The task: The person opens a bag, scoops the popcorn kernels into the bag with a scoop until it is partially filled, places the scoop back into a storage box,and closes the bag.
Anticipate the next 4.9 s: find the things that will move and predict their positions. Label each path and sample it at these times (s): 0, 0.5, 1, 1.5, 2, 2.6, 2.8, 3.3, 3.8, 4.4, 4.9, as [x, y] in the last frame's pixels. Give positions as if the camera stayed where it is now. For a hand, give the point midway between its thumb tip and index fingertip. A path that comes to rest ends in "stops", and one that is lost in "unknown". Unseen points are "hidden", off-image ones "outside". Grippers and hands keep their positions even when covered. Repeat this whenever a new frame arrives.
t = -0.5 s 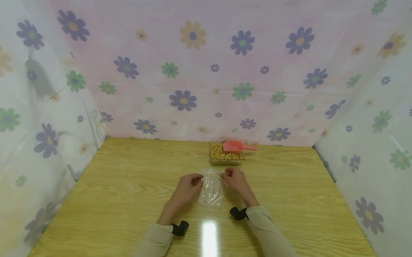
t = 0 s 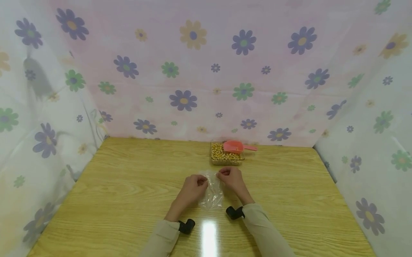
clear plastic bag: [211, 189] [206, 188] [202, 183] [199, 173] [195, 165] [195, 162] [194, 161] [192, 160] [198, 164] [205, 163] [204, 163]
left hand: [203, 182] [203, 174] [199, 167] [197, 168] [199, 168] [198, 166] [197, 166] [199, 165] [197, 168] [195, 168] [191, 167]
right hand: [214, 174] [211, 172] [203, 176] [200, 179] [197, 174] [197, 170] [198, 168] [198, 166] [201, 166] [211, 160] [211, 160]

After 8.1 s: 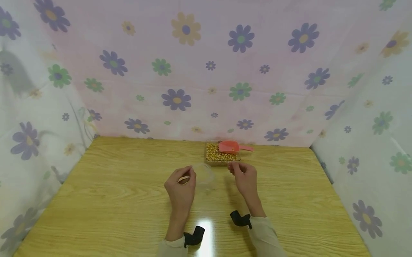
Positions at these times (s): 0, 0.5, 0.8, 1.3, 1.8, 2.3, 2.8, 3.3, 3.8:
right hand: [226, 163] [246, 153] [245, 148] [244, 142] [243, 136] [238, 143] [243, 148] stops

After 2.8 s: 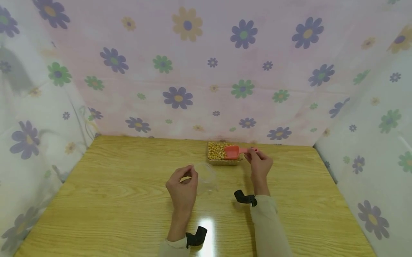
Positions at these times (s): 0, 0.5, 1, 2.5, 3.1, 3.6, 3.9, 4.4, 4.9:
clear plastic bag: [207, 178] [206, 179] [206, 179] [202, 182] [205, 184] stops
pink plastic scoop: [235, 152] [233, 151] [232, 151] [230, 171] [221, 172] [217, 174] [216, 176] [218, 176] [224, 173]
right hand: [245, 147] [245, 149] [243, 150] [246, 169] [238, 168] [232, 169] [225, 171] [222, 173] [231, 171]

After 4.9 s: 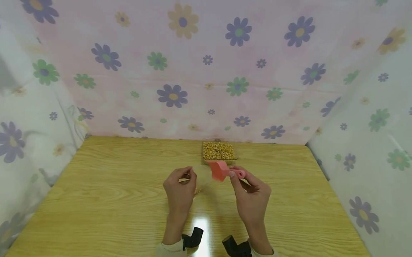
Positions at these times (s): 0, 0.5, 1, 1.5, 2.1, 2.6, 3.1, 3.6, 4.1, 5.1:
pink plastic scoop: [221, 171] [235, 163] [235, 144] [229, 147] [229, 149] [229, 149] [228, 149] [226, 149] [225, 147] [219, 158]
right hand: [228, 169] [241, 164] [236, 141] [233, 138] [236, 142] [238, 144] [239, 146] [239, 147] [237, 147] [233, 156]

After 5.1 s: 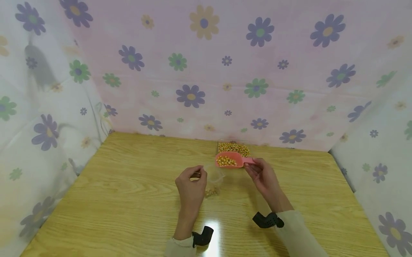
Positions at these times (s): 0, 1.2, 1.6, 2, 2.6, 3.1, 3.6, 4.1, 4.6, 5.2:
pink plastic scoop: [234, 160] [229, 170] [229, 170] [228, 169] [229, 172] [233, 173] [252, 155] [254, 150] [247, 154] [247, 156]
right hand: [249, 158] [246, 165] [244, 165] [242, 164] [239, 168] [246, 168] [266, 151] [257, 150] [256, 149] [257, 154]

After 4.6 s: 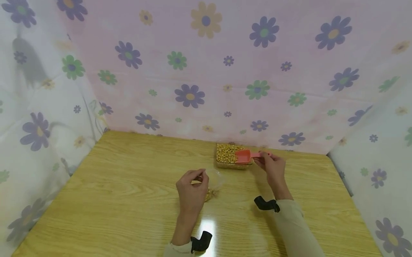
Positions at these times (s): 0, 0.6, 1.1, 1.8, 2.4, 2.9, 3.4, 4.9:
pink plastic scoop: [247, 156] [246, 158] [243, 153] [241, 153] [237, 165] [230, 181] [230, 183] [223, 176]
right hand: [255, 151] [257, 156] [257, 157] [254, 159] [253, 168] [246, 180] [247, 180] [231, 168]

